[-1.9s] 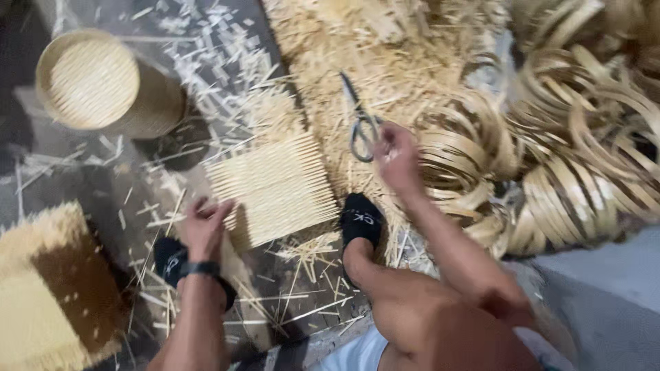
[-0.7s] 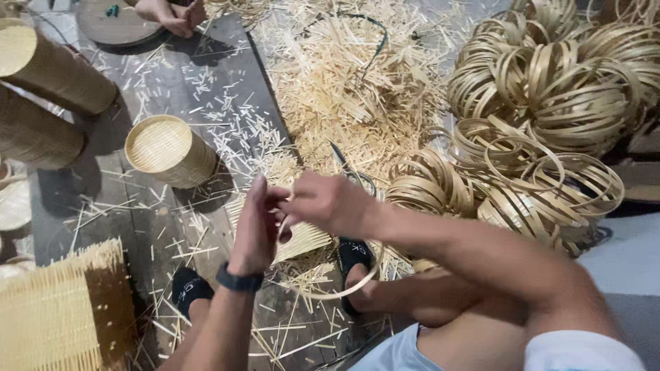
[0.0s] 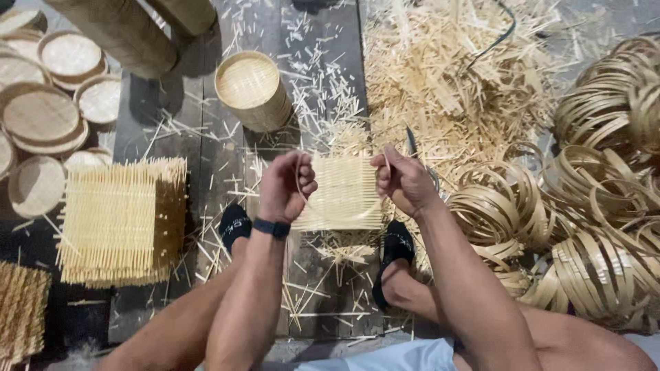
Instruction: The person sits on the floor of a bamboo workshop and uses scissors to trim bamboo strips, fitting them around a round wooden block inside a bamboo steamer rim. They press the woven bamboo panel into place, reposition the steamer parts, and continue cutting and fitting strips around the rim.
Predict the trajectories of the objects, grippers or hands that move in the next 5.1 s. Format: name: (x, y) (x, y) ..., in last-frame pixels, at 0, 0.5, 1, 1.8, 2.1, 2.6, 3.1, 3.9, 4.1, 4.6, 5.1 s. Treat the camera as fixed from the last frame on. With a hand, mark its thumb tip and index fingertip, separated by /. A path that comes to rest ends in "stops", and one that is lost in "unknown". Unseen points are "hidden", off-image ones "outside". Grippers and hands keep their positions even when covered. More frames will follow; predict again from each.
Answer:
large metal scissors: (418, 160) (418, 160) (418, 160) (418, 160) (418, 160) (418, 160) (418, 160) (418, 160) (417, 168) (411, 177) (378, 204)
round wooden mold with block handle: hidden hidden hidden hidden hidden hidden hidden (337, 193) (327, 211) (334, 199) (338, 204)
woven bamboo panel: (340, 193) (340, 193) (340, 193) (340, 193) (340, 193) (343, 183) (337, 190) (339, 194) (332, 208) (339, 183) (339, 189)
thin bamboo rim hoop: (341, 190) (341, 197) (341, 203) (340, 202) (342, 204) (346, 204) (344, 212) (337, 201) (328, 217) (333, 202) (337, 206)
left hand: (294, 152)/(300, 159) (297, 172)/(303, 170) (309, 202)/(304, 198) (310, 205)/(302, 200) (311, 208)/(304, 206) (334, 178)/(334, 173) (334, 180)/(333, 180) (335, 218)/(343, 208) (323, 260)/(327, 237) (348, 220)/(330, 182) (348, 226)/(339, 187)
right hand: (391, 147)/(376, 164) (372, 180)/(370, 178) (369, 198)/(372, 192) (368, 192)/(371, 187) (369, 192)/(372, 187) (334, 242)/(332, 210) (340, 179)/(347, 172) (433, 203)/(445, 204) (409, 201)/(422, 195) (406, 211)/(406, 206) (373, 224)/(380, 237)

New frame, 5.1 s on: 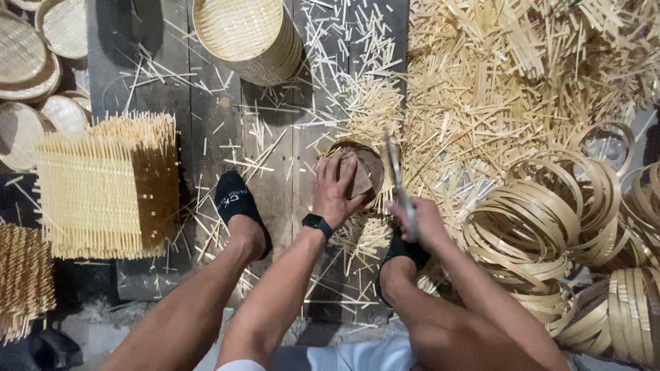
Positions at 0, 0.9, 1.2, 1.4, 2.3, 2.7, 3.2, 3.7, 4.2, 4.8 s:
large metal scissors: (400, 191) (414, 177) (413, 174) (407, 169) (404, 163) (413, 168) (405, 166) (402, 164) (416, 156) (451, 150)
round wooden mold with block handle: (353, 174) (355, 174) (355, 176) (359, 179) (352, 175) (354, 175) (353, 174) (350, 176) (355, 180) (363, 202)
woven bamboo panel: (354, 175) (356, 172) (355, 175) (359, 178) (352, 174) (353, 173) (353, 174) (350, 176) (355, 180) (362, 201)
thin bamboo rim hoop: (352, 176) (355, 175) (355, 177) (359, 179) (352, 176) (353, 175) (353, 175) (349, 177) (355, 181) (362, 201)
left hand: (362, 198)/(356, 156) (370, 186)/(345, 154) (362, 194)/(352, 153) (362, 198)/(355, 154) (368, 195)/(350, 157) (356, 200)/(356, 154) (363, 195)/(350, 155) (357, 199)/(359, 160) (358, 212)/(371, 178) (360, 161)/(354, 163)
right hand: (390, 201)/(397, 213) (425, 185)/(436, 179) (426, 181)/(435, 176) (419, 182)/(434, 173) (421, 178)/(431, 168) (423, 177)/(433, 173) (418, 179)/(428, 164) (421, 174)/(429, 173) (429, 176)/(437, 171) (387, 190)/(391, 190)

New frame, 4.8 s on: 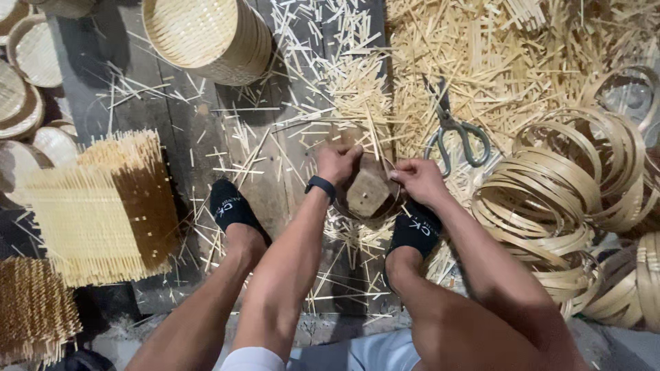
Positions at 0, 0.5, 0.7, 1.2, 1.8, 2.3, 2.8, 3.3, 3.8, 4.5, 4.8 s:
round wooden mold with block handle: (367, 189) (364, 184) (367, 184) (365, 171) (371, 156) (393, 178) (404, 194) (411, 197) (412, 196) (376, 146) (373, 148)
woven bamboo panel: (366, 188) (365, 184) (366, 185) (364, 175) (347, 165) (338, 173) (331, 155) (192, 3) (194, 12) (188, 15) (188, 15)
thin bamboo rim hoop: (366, 188) (365, 184) (366, 185) (364, 175) (348, 165) (338, 173) (331, 155) (192, 3) (194, 12) (188, 15) (188, 15)
left hand: (359, 147)/(354, 150) (331, 157)/(323, 154) (336, 180)/(333, 178) (348, 193)/(351, 194) (346, 163)/(344, 145) (310, 141)/(314, 165) (367, 184)/(363, 164) (229, 60)/(239, 42) (240, 71)/(237, 42) (203, 176)/(145, 173) (140, 199)/(136, 195)
right hand: (391, 173)/(396, 172) (392, 184)/(398, 182) (398, 181)/(398, 179) (391, 187)/(391, 193) (362, 180)/(392, 137) (408, 174)/(404, 163) (419, 200)/(419, 188) (428, 197)/(424, 177) (424, 196)/(424, 190) (400, 170)/(398, 177) (409, 177)/(405, 182)

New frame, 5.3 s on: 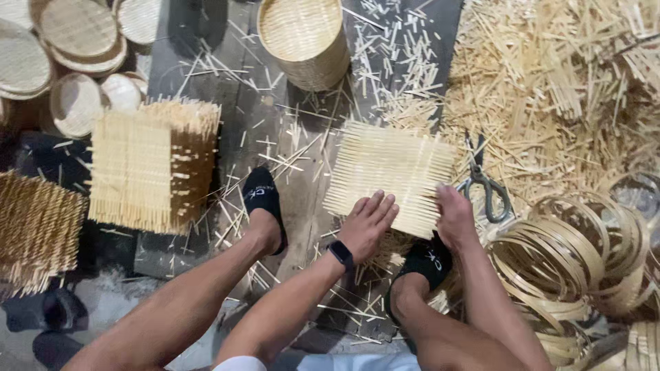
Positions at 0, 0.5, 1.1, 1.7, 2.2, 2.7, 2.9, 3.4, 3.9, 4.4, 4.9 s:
thin bamboo rim hoop: hidden hidden outside (522, 271) (417, 242) (399, 205) (393, 209) (385, 173) stops
left hand: (376, 225)/(396, 201) (347, 178)/(341, 170) (299, 152)/(284, 139) (468, 192)/(474, 169) (396, 131)/(413, 175) (375, 135)/(364, 156) (371, 141)/(354, 157) (351, 160)/(350, 150) (348, 168)/(344, 164) (348, 166)/(343, 159) (353, 163)/(352, 157)
right hand: (440, 189)/(428, 187) (415, 191)/(420, 189) (616, 265)/(656, 272) (555, 254)/(557, 229) (417, 174)/(436, 171) (468, 158)/(455, 187) (446, 170)/(444, 198) (423, 176)/(428, 172) (419, 181)/(424, 178) (416, 179)/(421, 177) (419, 177)/(425, 173)

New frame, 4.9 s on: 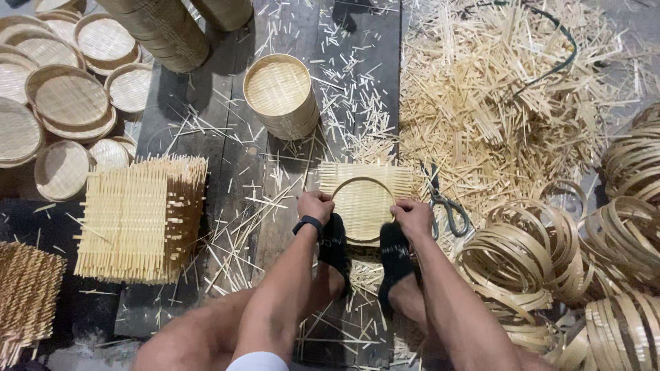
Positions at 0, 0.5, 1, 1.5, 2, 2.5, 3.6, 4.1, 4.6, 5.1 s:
large metal scissors: (438, 200) (438, 200) (438, 200) (438, 200) (438, 200) (437, 201) (406, 223) (411, 221) (417, 216) (404, 214)
round wooden mold with block handle: hidden hidden hidden hidden (367, 202) (346, 226) (360, 222) stops
woven bamboo panel: (363, 201) (368, 197) (373, 193) (367, 206) (369, 201) (358, 229) (368, 209) (369, 213) (370, 206) (369, 212)
thin bamboo rim hoop: (363, 209) (366, 213) (368, 216) (367, 225) (367, 205) (347, 229) (359, 224) stops
left hand: (332, 201)/(330, 197) (353, 184)/(352, 179) (366, 184)/(366, 184) (365, 184)/(363, 192) (368, 194)/(362, 174) (331, 260)/(339, 250) (369, 244)/(353, 205) (359, 250)/(361, 207) (368, 241)/(353, 202) (359, 247)/(360, 207)
right hand: (392, 208)/(396, 204) (355, 238)/(364, 207) (346, 247)/(356, 213) (375, 190)/(378, 203) (436, 186)/(445, 190) (419, 225)/(439, 213) (410, 245)/(425, 234) (420, 237)/(429, 233) (421, 236)/(431, 223) (411, 234)/(424, 225)

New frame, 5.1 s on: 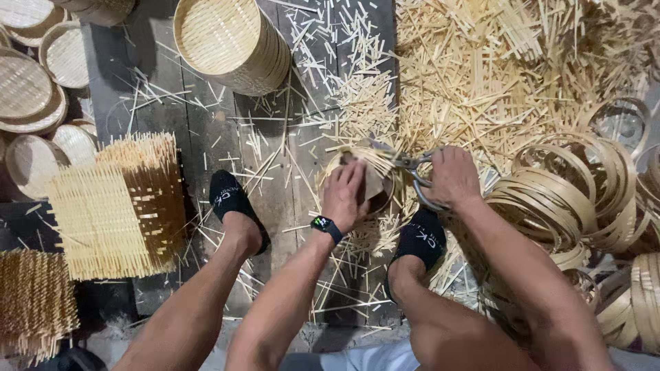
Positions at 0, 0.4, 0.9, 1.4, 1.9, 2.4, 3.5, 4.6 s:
large metal scissors: (410, 165) (404, 169) (408, 167) (416, 171) (407, 168) (419, 168) (474, 151) (466, 189)
round wooden mold with block handle: (361, 182) (363, 188) (360, 183) (352, 179) (358, 183) (356, 184) (355, 181) (291, 167)
woven bamboo panel: (361, 181) (363, 187) (360, 182) (352, 179) (358, 183) (356, 184) (356, 182) (306, 159)
thin bamboo rim hoop: (361, 183) (363, 189) (360, 184) (352, 180) (358, 184) (356, 185) (356, 182) (305, 159)
left hand: (364, 203)/(360, 160) (356, 203)/(375, 166) (371, 205)/(341, 160) (369, 201)/(331, 157) (363, 205)/(353, 154) (368, 205)/(360, 161) (368, 200)/(351, 158) (295, 174)/(267, 157)
right hand: (424, 179)/(439, 166) (424, 181)/(436, 170) (426, 186)/(437, 172) (428, 183)/(442, 178) (421, 180)/(443, 172) (421, 182)/(445, 157) (473, 165)/(494, 177) (455, 200)/(460, 207)

